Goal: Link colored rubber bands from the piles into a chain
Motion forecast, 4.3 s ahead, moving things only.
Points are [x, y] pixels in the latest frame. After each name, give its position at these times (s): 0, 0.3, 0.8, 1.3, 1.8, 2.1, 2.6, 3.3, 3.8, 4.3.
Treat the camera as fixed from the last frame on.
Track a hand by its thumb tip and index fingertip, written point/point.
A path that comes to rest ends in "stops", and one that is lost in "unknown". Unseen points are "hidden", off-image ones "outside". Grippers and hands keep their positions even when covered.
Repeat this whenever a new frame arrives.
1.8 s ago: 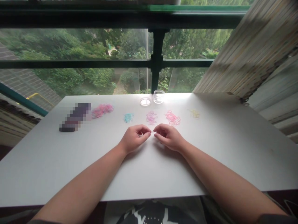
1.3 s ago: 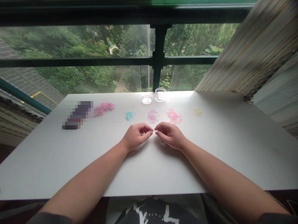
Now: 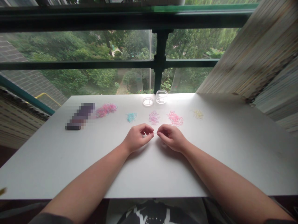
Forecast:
pale purple rubber band: [156, 133] [155, 133] [156, 133] [156, 133] [156, 133] [156, 133] [156, 133] [156, 134] [152, 130] [149, 119]
left hand: [154, 135]/[154, 133] [154, 135]/[154, 133] [154, 135]/[154, 133] [154, 136]/[155, 134] [155, 136]/[154, 135] [154, 136]/[154, 135] [154, 135]/[154, 136] [153, 135]/[153, 136] [150, 130]/[151, 131] [147, 121]/[148, 121]

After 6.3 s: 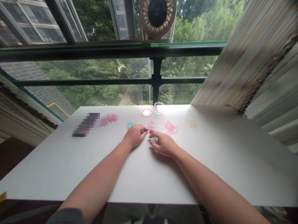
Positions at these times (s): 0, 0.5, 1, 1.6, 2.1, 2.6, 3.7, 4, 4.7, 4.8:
left hand: [146, 132]/[148, 132] [145, 132]/[147, 131] [146, 133]/[148, 131] [146, 133]/[148, 132] [152, 138]/[154, 136] [151, 137]/[153, 136] [151, 138]/[153, 135] [149, 136]/[151, 136] [102, 121]/[104, 119] [102, 123]/[104, 121]
right hand: [152, 144]/[149, 139] [154, 142]/[150, 137] [160, 138]/[157, 122] [160, 140]/[155, 130] [161, 138]/[155, 128] [163, 137]/[160, 135] [160, 140]/[156, 132] [161, 139]/[160, 138] [160, 144]/[162, 145] [160, 144]/[162, 145]

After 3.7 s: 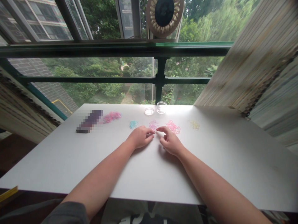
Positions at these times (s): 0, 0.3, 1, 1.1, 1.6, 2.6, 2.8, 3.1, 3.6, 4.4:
light blue rubber band: hidden hidden hidden hidden hidden hidden hidden [112, 118] [141, 128] [158, 138]
left hand: [153, 138]/[155, 135] [151, 135]/[153, 135] [105, 118]/[107, 116] [105, 120]/[107, 118] [112, 124]/[112, 123] [111, 121]/[112, 121] [111, 120]/[112, 119] [110, 118]/[113, 118] [139, 129]/[140, 128] [156, 139]/[157, 138]
right hand: [162, 139]/[158, 131] [163, 139]/[162, 138] [161, 143]/[163, 144] [162, 143]/[164, 145] [161, 143]/[163, 145] [161, 143]/[163, 145] [161, 143]/[163, 145] [160, 143]/[163, 145] [158, 142]/[158, 142] [158, 140]/[157, 140]

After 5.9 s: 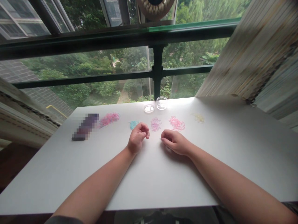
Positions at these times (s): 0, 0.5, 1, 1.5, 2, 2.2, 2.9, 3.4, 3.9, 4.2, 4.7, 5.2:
light blue rubber band: [149, 136] [161, 139] [160, 139] [160, 139] [160, 139] [160, 139] [160, 139] [158, 139] [132, 122] [129, 124] [132, 123] hidden
left hand: [146, 134]/[147, 131] [159, 141]/[161, 140] [158, 141]/[160, 141] [159, 141]/[159, 139] [158, 140]/[160, 139] [158, 139]/[159, 140] [157, 140]/[158, 141] [157, 139]/[157, 141] [131, 124]/[133, 124] [127, 124]/[129, 124] [130, 124]/[132, 123] [127, 123]/[131, 121]

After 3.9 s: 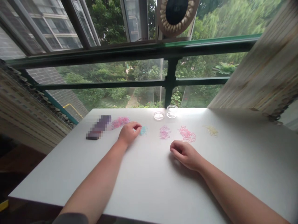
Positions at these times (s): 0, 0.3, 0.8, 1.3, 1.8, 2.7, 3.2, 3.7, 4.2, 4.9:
pink rubber band: hidden hidden hidden hidden hidden [118, 129] [124, 129] [170, 141] [169, 147] [168, 148]
left hand: [141, 129]/[142, 129] [137, 128]/[138, 128] [139, 129]/[141, 128] [137, 128]/[140, 126] [134, 127]/[138, 124] [118, 131]/[117, 129] [124, 130]/[124, 130] [169, 144]/[169, 145] [167, 149]/[167, 150] [167, 149]/[167, 149]
right hand: [173, 151]/[174, 153] [173, 151]/[173, 154] [172, 150]/[173, 153] [172, 151]/[173, 153] [173, 151]/[173, 153] [172, 150]/[173, 153] [171, 151]/[172, 154] [172, 148]/[170, 145] [172, 149]/[171, 150] [171, 151]/[171, 152]

